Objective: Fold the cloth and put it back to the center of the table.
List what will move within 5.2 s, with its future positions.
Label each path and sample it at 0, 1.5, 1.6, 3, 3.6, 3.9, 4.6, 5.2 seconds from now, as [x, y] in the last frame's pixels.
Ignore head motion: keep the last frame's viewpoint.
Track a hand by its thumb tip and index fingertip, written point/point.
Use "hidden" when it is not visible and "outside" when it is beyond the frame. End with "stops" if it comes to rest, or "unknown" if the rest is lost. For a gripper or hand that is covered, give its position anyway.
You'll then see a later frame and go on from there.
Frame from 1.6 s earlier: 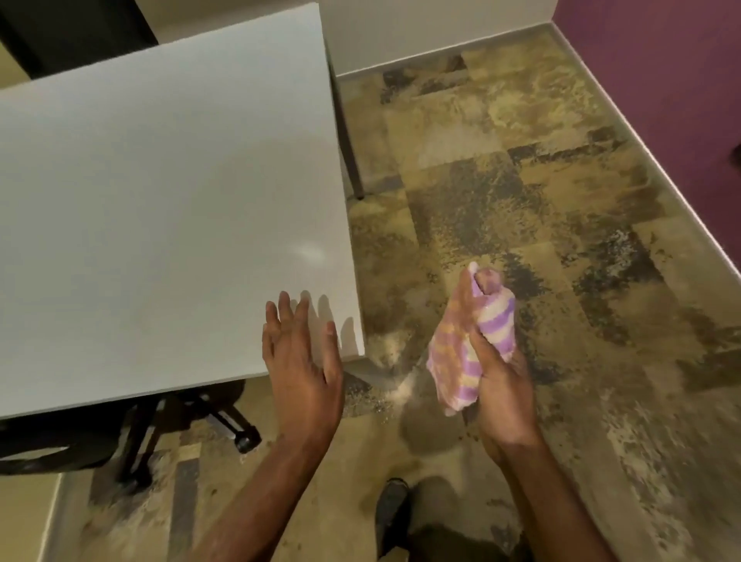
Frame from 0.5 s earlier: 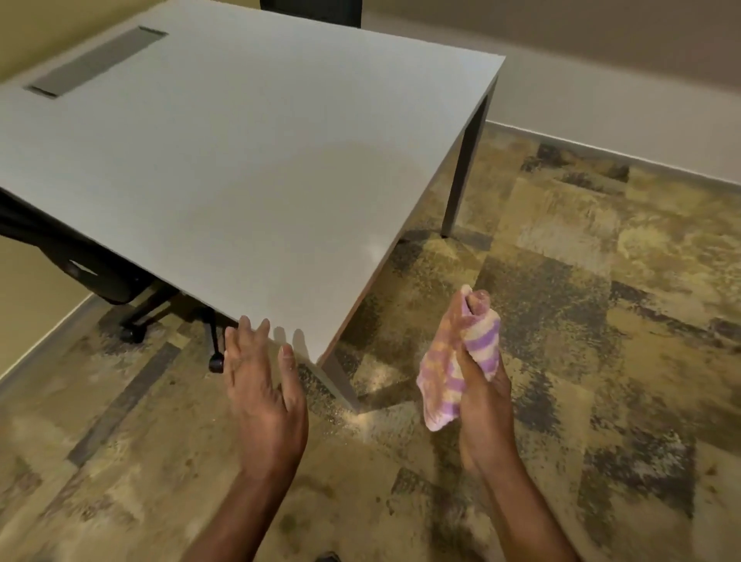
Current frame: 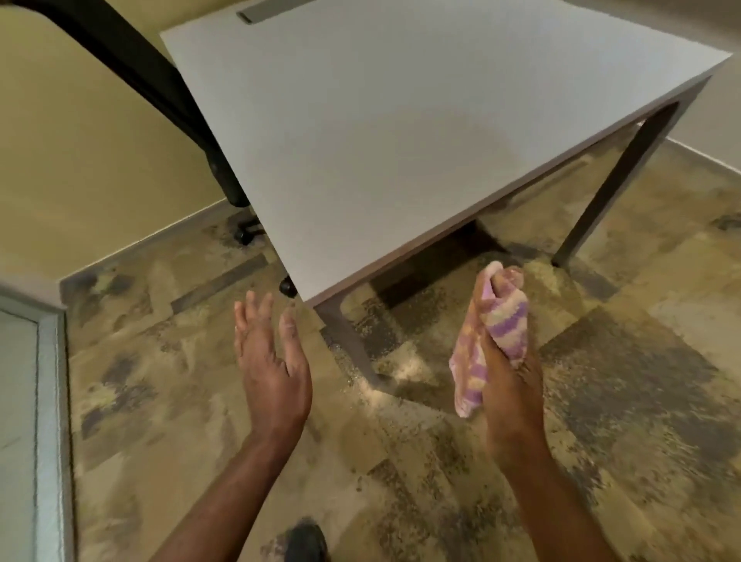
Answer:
purple and cream striped cloth: [490, 334] [542, 184] [536, 181] [367, 281] [317, 316] [335, 309] [427, 248] [357, 292]
left hand: [285, 320]/[270, 293] [348, 318]/[297, 310] [342, 318]/[294, 311] [298, 365]/[252, 345] [260, 389]/[213, 373] [271, 393]/[224, 374] [316, 349]/[277, 325] [308, 360]/[267, 334]
right hand: [479, 326]/[492, 298] [525, 201]/[556, 176] [518, 195]/[549, 167] [349, 301]/[367, 265] [311, 353]/[300, 304] [338, 342]/[308, 308] [422, 277]/[427, 239] [358, 319]/[337, 286]

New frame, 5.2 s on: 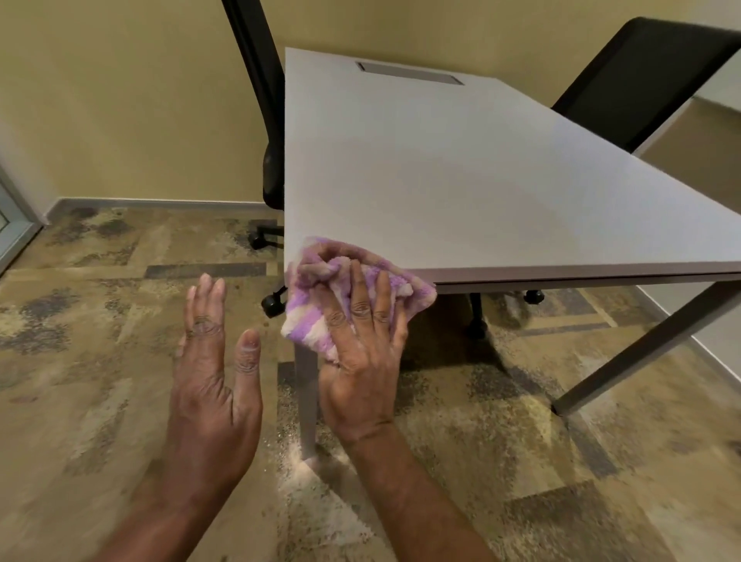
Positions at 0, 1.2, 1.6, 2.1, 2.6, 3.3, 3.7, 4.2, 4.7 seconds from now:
purple and cream striped cloth: [353, 295] [532, 261] [374, 265] [311, 177] outside outside outside outside outside
left hand: [250, 335]/[219, 279] [345, 269]/[313, 212] [292, 242]/[266, 192] [211, 132]/[213, 139] outside outside outside outside outside
right hand: [337, 332]/[334, 273] [501, 270]/[512, 224] [348, 261]/[345, 221] [308, 128]/[291, 115] [200, 106]/outside outside/[581, 9] outside outside outside

